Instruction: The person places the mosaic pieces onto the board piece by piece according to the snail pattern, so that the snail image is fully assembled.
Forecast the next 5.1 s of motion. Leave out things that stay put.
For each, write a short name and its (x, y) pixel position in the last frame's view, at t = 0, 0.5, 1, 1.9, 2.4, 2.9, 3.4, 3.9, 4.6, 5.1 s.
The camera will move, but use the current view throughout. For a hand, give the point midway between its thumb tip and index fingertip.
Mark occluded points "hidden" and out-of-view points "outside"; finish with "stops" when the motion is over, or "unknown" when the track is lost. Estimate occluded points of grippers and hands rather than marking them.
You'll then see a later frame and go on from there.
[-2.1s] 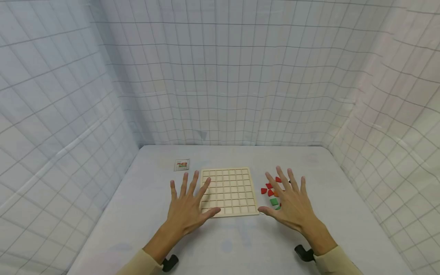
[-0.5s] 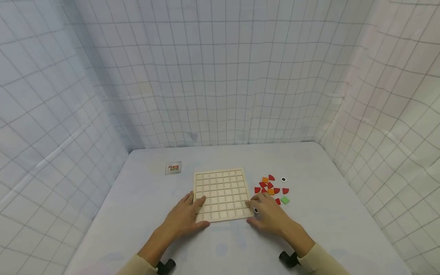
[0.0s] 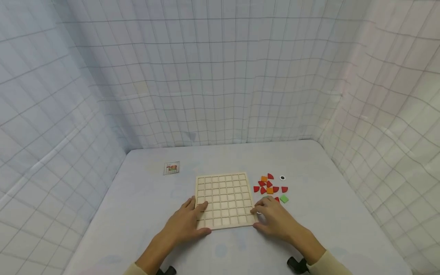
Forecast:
white eye tile with black dot: (256, 210) (256, 210) (260, 207) (220, 188) (210, 187) stops
left hand: (202, 217) (202, 218) (202, 218) (199, 223) stops
right hand: (245, 219) (252, 214) (253, 209) (213, 188) (204, 187) (202, 187) (223, 183) (254, 176) (277, 178) (275, 178)

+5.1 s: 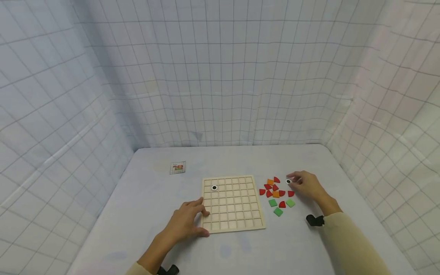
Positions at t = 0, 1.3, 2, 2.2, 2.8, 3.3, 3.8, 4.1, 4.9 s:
white eye tile with black dot: (288, 181) (265, 180) (229, 186) (225, 187) (221, 186) stops
left hand: (202, 226) (201, 217) stops
right hand: (282, 182) (258, 181) (223, 187) (219, 188) (214, 188) (214, 188) (229, 185) (245, 180) (271, 179)

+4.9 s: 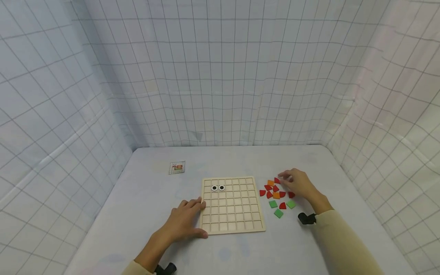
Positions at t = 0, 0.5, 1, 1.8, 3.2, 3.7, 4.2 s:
red quarter-circle tile: (276, 180) (276, 180) (276, 180) (269, 175) (216, 193) stops
right hand: (272, 180) (267, 180) (267, 180) (261, 176) (209, 189) (206, 193) (206, 193)

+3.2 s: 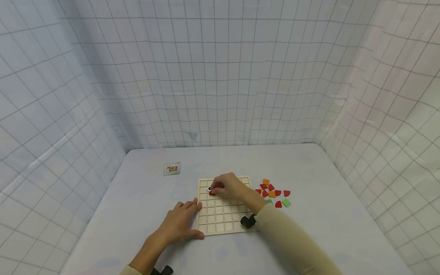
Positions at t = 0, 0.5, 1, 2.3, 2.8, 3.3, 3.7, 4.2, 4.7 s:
right hand: (205, 190) (202, 193) (202, 194) (237, 190) (245, 192) (248, 194) (248, 193) (248, 187) (243, 183)

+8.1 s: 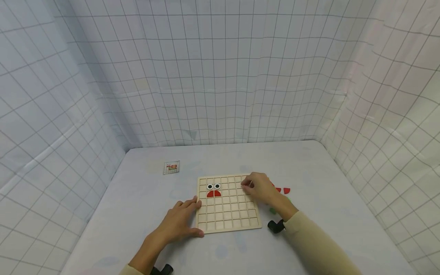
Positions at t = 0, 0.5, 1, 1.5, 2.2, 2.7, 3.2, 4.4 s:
green square tile: (268, 200) (268, 200) (268, 200) (267, 200) (262, 197) (247, 195) (229, 200) (217, 200)
right hand: (236, 187) (253, 187) (261, 200) (260, 201) (255, 198) (240, 196) (222, 201) (210, 202)

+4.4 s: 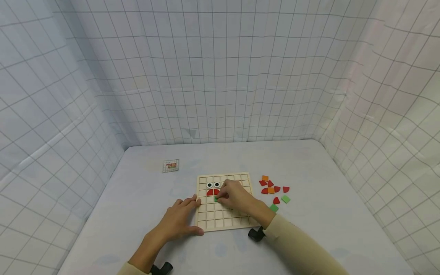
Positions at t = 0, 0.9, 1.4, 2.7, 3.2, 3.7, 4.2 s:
red quarter-circle tile: (265, 191) (265, 191) (265, 191) (265, 191) (264, 192) (262, 194) (252, 192)
right hand: (210, 200) (217, 200) (234, 199) (260, 195) (257, 193) (254, 195) (245, 195)

